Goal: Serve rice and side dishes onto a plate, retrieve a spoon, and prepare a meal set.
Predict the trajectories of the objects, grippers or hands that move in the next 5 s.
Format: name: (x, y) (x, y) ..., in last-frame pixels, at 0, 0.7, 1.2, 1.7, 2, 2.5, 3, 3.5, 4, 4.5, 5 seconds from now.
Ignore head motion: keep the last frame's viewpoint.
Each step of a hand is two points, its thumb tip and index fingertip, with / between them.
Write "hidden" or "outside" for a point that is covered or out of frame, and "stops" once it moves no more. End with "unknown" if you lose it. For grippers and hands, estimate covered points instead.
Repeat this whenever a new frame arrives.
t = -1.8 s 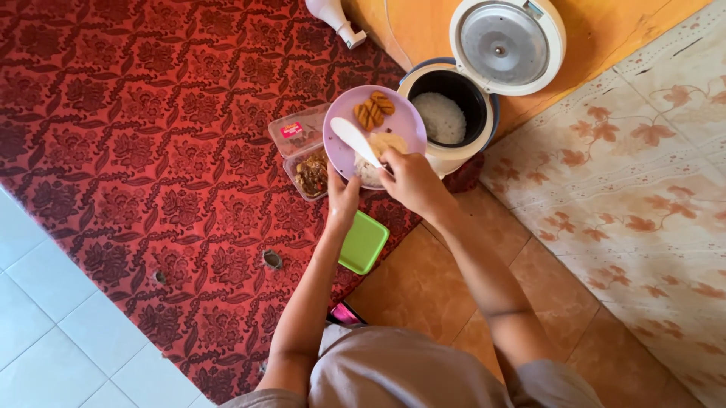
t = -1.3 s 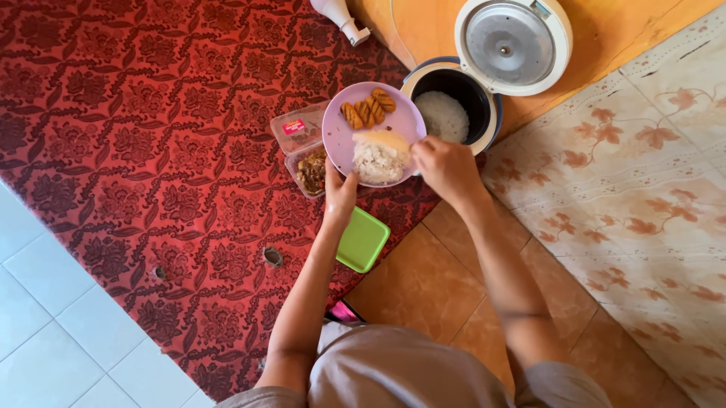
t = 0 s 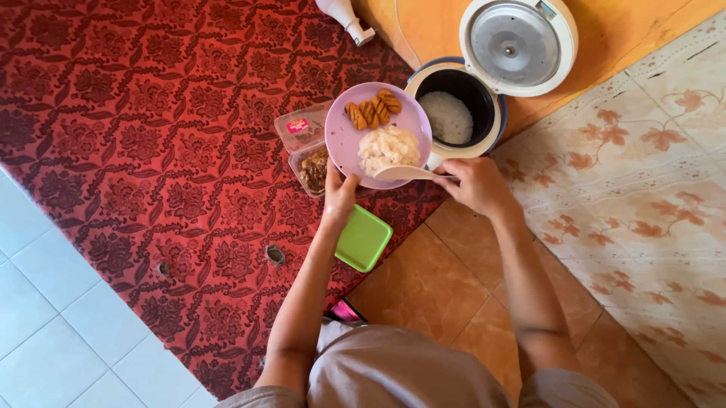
purple plate with rice and nuggets: (378, 135) (374, 129) (374, 129) (351, 126) (333, 121) (330, 115) (328, 117) (328, 126) (341, 132) (354, 131) (364, 133)
white rice paddle: (413, 173) (412, 133) (417, 125) (436, 105) (429, 106) (408, 102) (406, 107) (415, 108) (422, 113) (391, 139) (392, 150)
left hand: (357, 175)/(343, 147) (359, 170)/(342, 144) (352, 169)/(339, 143) (334, 168)/(321, 142) (320, 165)/(308, 143) (317, 157)/(306, 138) (315, 160)/(303, 139) (316, 169)/(301, 148) (328, 172)/(310, 150) (341, 171)/(326, 147) (348, 173)/(335, 149)
right hand: (433, 180)/(437, 172) (419, 159)/(427, 158) (443, 147)/(445, 143) (449, 128)/(452, 126) (445, 119)/(444, 114) (426, 113)/(425, 116) (415, 110)/(416, 108) (430, 117)/(432, 121) (432, 127)/(436, 125) (411, 166)/(410, 154) (410, 175)/(413, 168)

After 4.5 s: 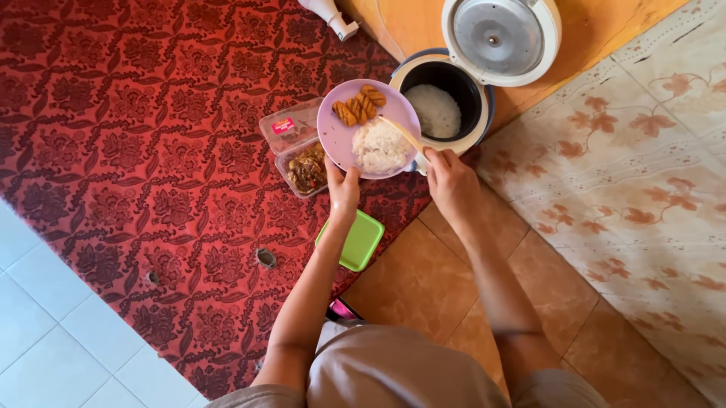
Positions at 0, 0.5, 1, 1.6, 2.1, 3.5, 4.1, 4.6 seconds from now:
purple plate with rice and nuggets: (369, 128) (379, 130) (378, 128) (375, 126) (371, 125) (385, 129) (375, 126) (373, 123)
white rice paddle: (407, 136) (409, 147) (385, 159) (416, 154) (429, 130) (400, 139) (400, 151) (436, 157)
left hand: (355, 168)/(340, 145) (362, 170)/(350, 146) (364, 170)/(351, 147) (359, 170)/(344, 145) (360, 173)/(345, 149) (364, 166)/(355, 138) (354, 166)/(346, 139) (352, 163)/(342, 137)
right hand: (427, 163)/(426, 151) (427, 172)/(429, 165) (404, 180)/(407, 175) (435, 168)/(435, 161) (436, 158)/(440, 153) (407, 149)/(408, 144) (419, 159)/(405, 151) (457, 160)/(452, 155)

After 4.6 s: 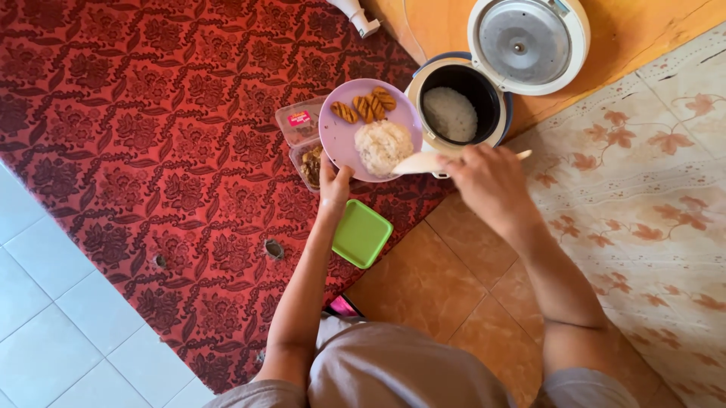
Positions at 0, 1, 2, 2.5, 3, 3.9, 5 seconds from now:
purple plate with rice and nuggets: (371, 129) (360, 127) (368, 131) (369, 130) (361, 127) (354, 127) (281, 148)
white rice paddle: (431, 163) (397, 123) (393, 136) (376, 137) (385, 131) (381, 142) (293, 190)
left hand: (350, 168)/(341, 142) (349, 168)/(338, 146) (347, 170)/(340, 141) (349, 168)/(344, 141) (343, 167)/(334, 139) (338, 166)/(327, 140) (282, 184)/(268, 159)
right hand: (452, 167)/(446, 161) (416, 161)/(413, 134) (420, 155)/(405, 140) (399, 149)/(392, 140) (409, 163)/(405, 143) (405, 161)/(403, 167) (352, 182)/(348, 173)

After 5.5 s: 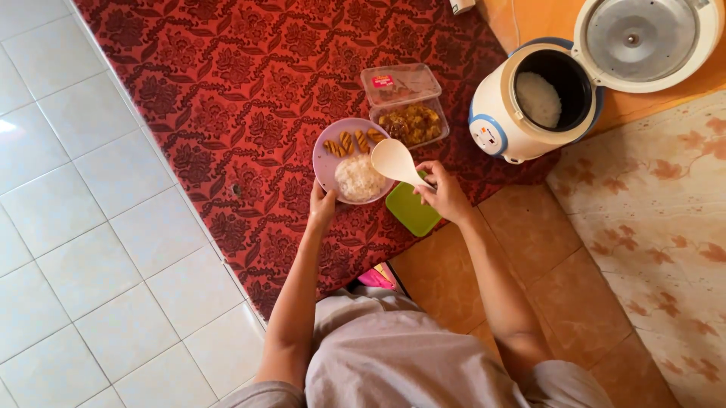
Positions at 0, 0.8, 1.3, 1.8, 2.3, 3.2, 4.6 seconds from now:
white rice paddle: (399, 165) (400, 152) (401, 138) (396, 149) (440, 157) stops
rice cooker lid: (648, 36) (648, 36) (648, 36) (648, 36) (648, 36) (609, 48) (575, 88)
left hand: (336, 189)/(328, 167) (333, 184)/(323, 165) (330, 177)/(327, 174) (344, 165)/(323, 145) (385, 145)/(375, 124) outside (542, 94)/(534, 66)
right hand: (416, 185)/(418, 170) (409, 181)/(409, 166) (406, 172)/(405, 153) (398, 183)/(394, 162) (443, 170)/(450, 152) (647, 79)/(644, 73) (563, 135)/(587, 120)

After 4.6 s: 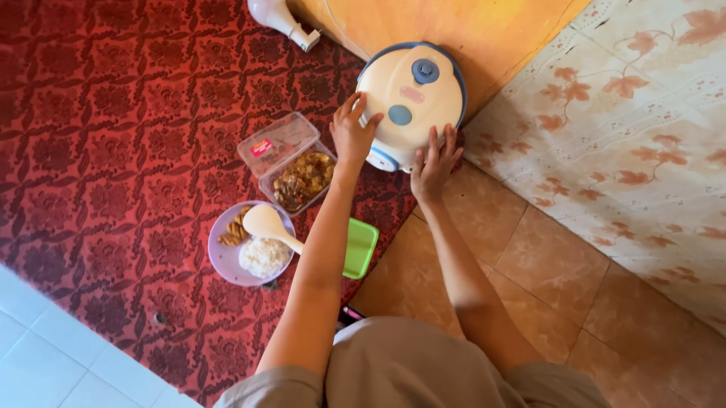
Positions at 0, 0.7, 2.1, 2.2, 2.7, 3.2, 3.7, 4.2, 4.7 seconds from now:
white rice paddle: (272, 228) (272, 228) (272, 228) (272, 228) (272, 228) (272, 228) (202, 248) (186, 238) (166, 263)
rice cooker lid: (411, 100) (448, 32) (409, 119) (409, 121) (334, 112) stops
left hand: (383, 117)/(364, 95) (362, 73)/(350, 44) (397, 138)/(368, 97) (399, 139)/(370, 98) (385, 139)/(365, 108) (312, 163)/(310, 160) (179, 233)/(172, 226) (209, 262)/(195, 250) (205, 256)/(190, 246)
right hand: (419, 147)/(433, 125) (493, 100)/(506, 86) (413, 158)/(459, 144) (413, 158)/(460, 144) (412, 161)/(449, 145) (384, 182)/(383, 183) (270, 240)/(273, 219) (272, 226)/(269, 212) (256, 234)/(261, 227)

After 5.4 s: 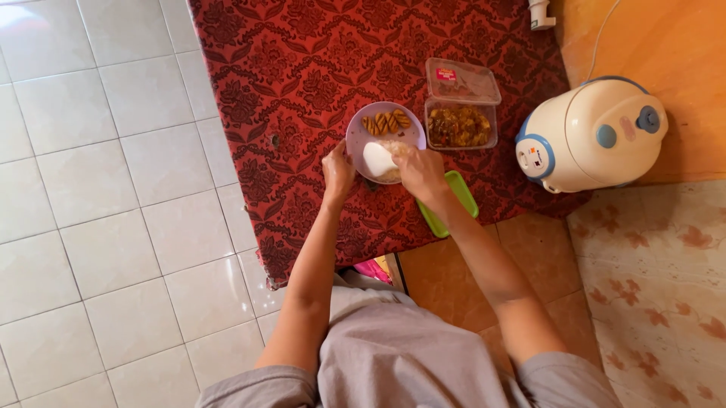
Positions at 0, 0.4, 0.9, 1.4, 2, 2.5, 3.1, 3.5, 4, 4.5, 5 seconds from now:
white rice paddle: (385, 159) (398, 165) (409, 168) (421, 170) (423, 155) (406, 136) (397, 143) (386, 149) (393, 155) (382, 175) (415, 153)
right hand: (398, 158)/(406, 161) (410, 160)/(412, 159) (429, 158)/(423, 157) (445, 148)/(446, 159) (434, 146)/(438, 151) (424, 144)/(427, 151) (413, 148)/(423, 154) (403, 152)/(404, 145) (415, 166)/(414, 169) (402, 186)/(405, 186) (425, 177)/(426, 173)

